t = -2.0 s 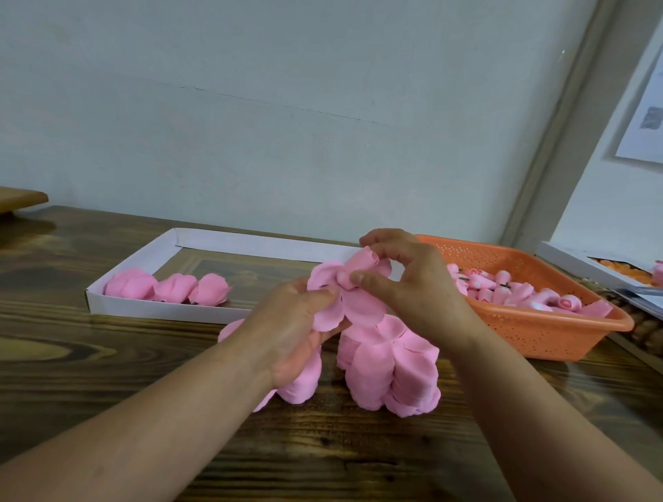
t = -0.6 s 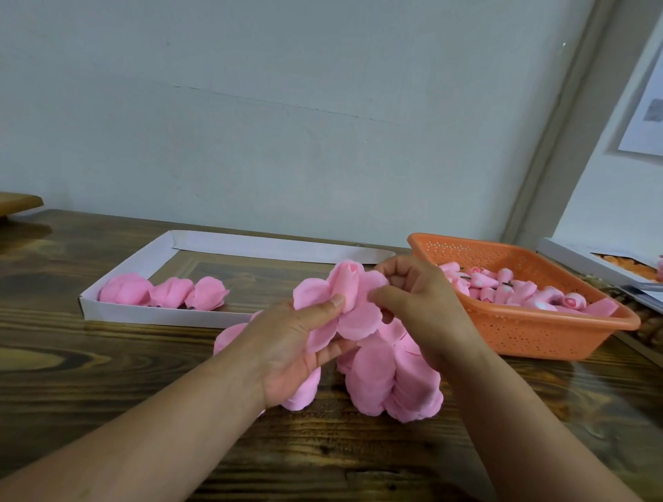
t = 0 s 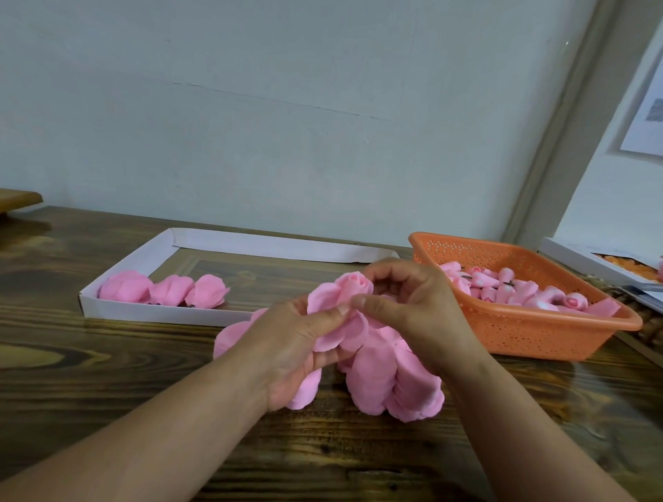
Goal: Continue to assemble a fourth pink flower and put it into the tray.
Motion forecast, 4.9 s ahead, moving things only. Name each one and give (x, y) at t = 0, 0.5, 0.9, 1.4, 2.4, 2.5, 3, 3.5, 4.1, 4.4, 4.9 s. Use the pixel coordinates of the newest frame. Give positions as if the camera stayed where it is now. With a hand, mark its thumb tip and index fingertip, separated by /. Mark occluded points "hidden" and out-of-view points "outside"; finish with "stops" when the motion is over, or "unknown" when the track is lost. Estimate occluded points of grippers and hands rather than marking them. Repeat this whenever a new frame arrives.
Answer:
pink flower bud with wrapped petals: (347, 300) (341, 301) (337, 302) (345, 319) (346, 318) (347, 313) (350, 324) (365, 309) (357, 306) (355, 309) (354, 323)
left hand: (357, 307)/(359, 305) (326, 289)/(330, 299) (313, 279)/(323, 290) (335, 295)/(348, 317) (318, 254)/(352, 283) (329, 289)/(350, 301) (358, 326)/(365, 323) (341, 280)/(351, 305) (350, 317)/(361, 307) (346, 307)/(350, 302) (360, 309)/(375, 325)
right hand: (351, 302)/(353, 286) (353, 292)/(350, 292) (351, 294)/(347, 293) (350, 309)/(344, 306) (349, 307)/(355, 304) (353, 303)/(358, 297) (348, 304)/(347, 302) (384, 292)/(379, 286) (378, 290)/(373, 287) (366, 288)/(362, 289) (352, 300)/(351, 284)

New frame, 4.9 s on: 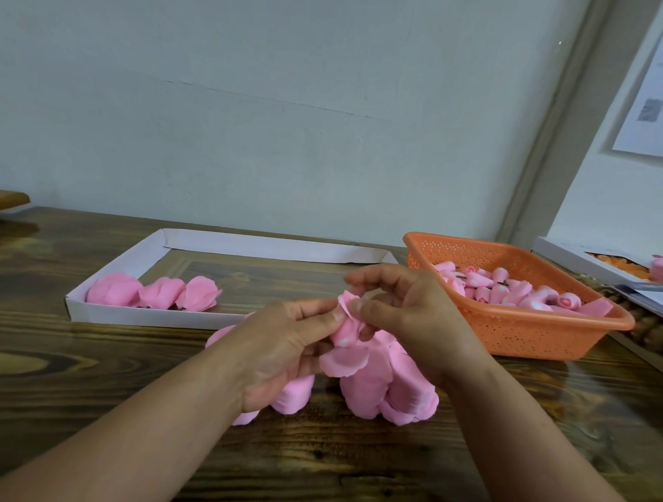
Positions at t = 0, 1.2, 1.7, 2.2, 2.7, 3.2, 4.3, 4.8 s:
pink flower bud with wrapped petals: (347, 326) (344, 342) (343, 345) (345, 329) (347, 339) (347, 329) (349, 308) (341, 311)
left hand: (353, 312)/(368, 328) (352, 314)/(367, 342) (357, 313)/(361, 350) (348, 332)/(357, 343) (355, 346)/(356, 351) (346, 326)/(362, 339) (347, 333)/(360, 318) (340, 305)/(326, 293)
right hand: (345, 303)/(344, 286) (346, 318)/(344, 305) (343, 339)/(347, 320) (358, 332)/(352, 304) (355, 335)/(342, 318) (343, 316)/(347, 310) (359, 292)/(363, 299) (351, 300)/(348, 302)

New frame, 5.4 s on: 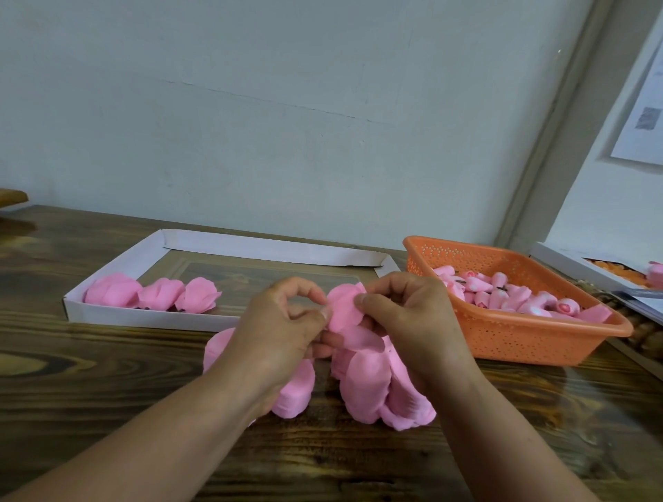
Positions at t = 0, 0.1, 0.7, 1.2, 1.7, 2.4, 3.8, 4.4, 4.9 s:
pink flower bud with wrapped petals: (345, 308) (348, 309) (344, 320) (330, 298) (341, 306) (347, 316) (351, 304) (357, 322) (351, 308)
left hand: (331, 308)/(332, 297) (335, 309)/(347, 286) (354, 325)/(371, 326) (332, 292)/(346, 302) (352, 318)/(363, 314) (355, 317)/(366, 327) (344, 307)/(371, 313) (356, 321)/(379, 329) (348, 309)/(374, 314)
right hand: (357, 296)/(355, 304) (354, 296)/(354, 302) (342, 309)/(348, 311) (353, 350)/(355, 296) (349, 312)/(358, 314) (353, 324)/(336, 308) (362, 298)/(369, 303) (347, 284)/(368, 310) (363, 304)/(369, 307)

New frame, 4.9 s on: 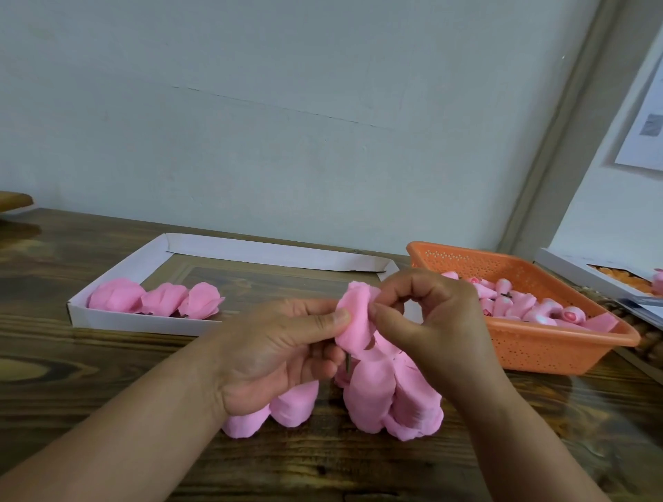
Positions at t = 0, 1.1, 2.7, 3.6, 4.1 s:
pink flower bud with wrapped petals: (356, 318) (355, 333) hidden (287, 304) (289, 309)
left hand: (353, 318)/(380, 324) (366, 348)/(379, 337) unknown
right hand: (367, 313)/(374, 316) (355, 319)/(360, 319) unknown

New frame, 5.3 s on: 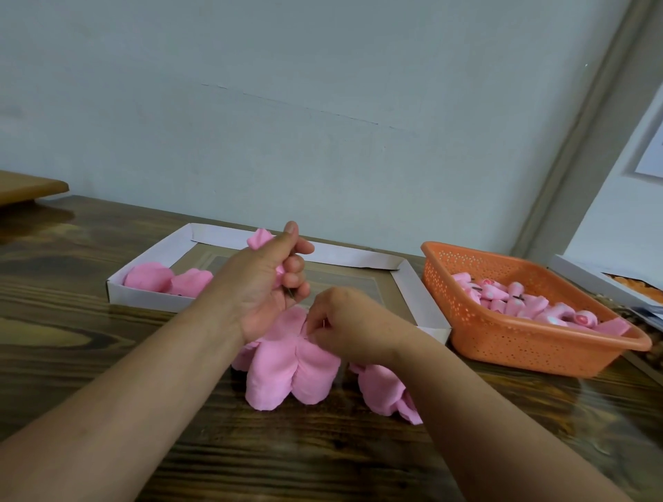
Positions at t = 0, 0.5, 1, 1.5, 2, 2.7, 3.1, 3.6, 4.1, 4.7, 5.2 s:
pink flower bud with wrapped petals: (266, 252) (267, 251) (268, 252) (274, 257) (275, 258) (279, 262) (280, 263) (293, 278) (304, 283) (308, 281) (320, 296)
flat pink five-petal layer: (388, 371) (388, 371) (388, 371) (388, 371) (388, 371) (388, 371) (410, 346) (402, 306) (377, 273) (360, 276) (365, 279)
left hand: (298, 219)/(309, 244) (298, 220)/(307, 245) (301, 220)/(310, 247) (307, 228)/(316, 253) (308, 229)/(315, 255) (313, 235)/(320, 260) (314, 234)/(320, 261) (326, 255)/(333, 281) (319, 236)/(353, 251) (315, 234)/(353, 239) (336, 254)/(370, 259)
right hand: (310, 325)/(311, 335) (320, 308)/(321, 319) (357, 296)/(363, 300) (404, 317)/(390, 317) (403, 321)/(404, 327) (401, 322)/(392, 321) (399, 323)/(404, 325) (413, 271)/(410, 273) (398, 255)/(392, 259) (364, 282)/(368, 289) (360, 283)/(364, 295)

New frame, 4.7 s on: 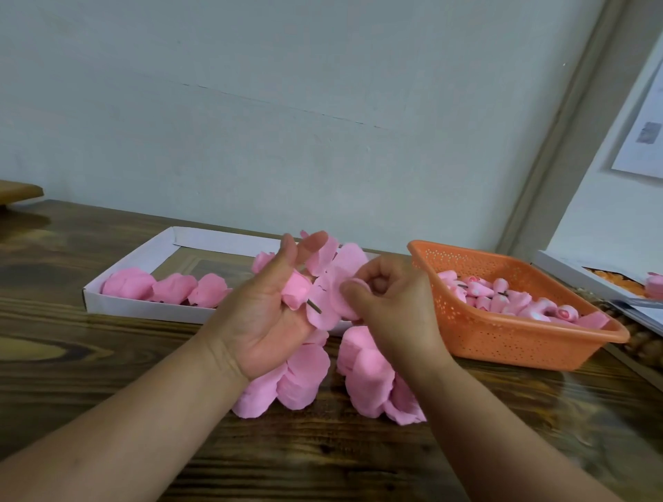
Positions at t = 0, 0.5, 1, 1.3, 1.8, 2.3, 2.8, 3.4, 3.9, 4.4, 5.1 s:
pink flower bud with wrapped petals: (290, 285) (303, 300) (321, 305) (329, 315) (354, 306) (378, 280) (374, 279) (368, 282) (360, 288) (358, 290) (358, 293)
flat pink five-petal layer: (336, 282) (342, 285) (353, 328) (360, 343) (355, 327) (322, 292) (338, 320) (322, 300) (329, 299) (334, 298) (325, 303)
left hand: (296, 237)/(336, 241) (318, 257)/(353, 260) (346, 317)/(345, 335) (372, 322)/(371, 334) (389, 330)/(380, 345) (319, 288)/(307, 214) (332, 294)/(334, 301) (303, 281)/(314, 287) (310, 282)/(327, 286) (319, 284)/(338, 288) (312, 284)/(322, 285)
right hand: (349, 284)/(352, 291) (345, 285)/(349, 297) (310, 315)/(301, 279) (325, 318)/(308, 310) (365, 290)/(363, 292) (395, 269)/(401, 268) (389, 269)/(393, 271) (380, 270)/(382, 275) (375, 276)/(373, 283) (374, 280)/(372, 287) (377, 283)/(374, 289)

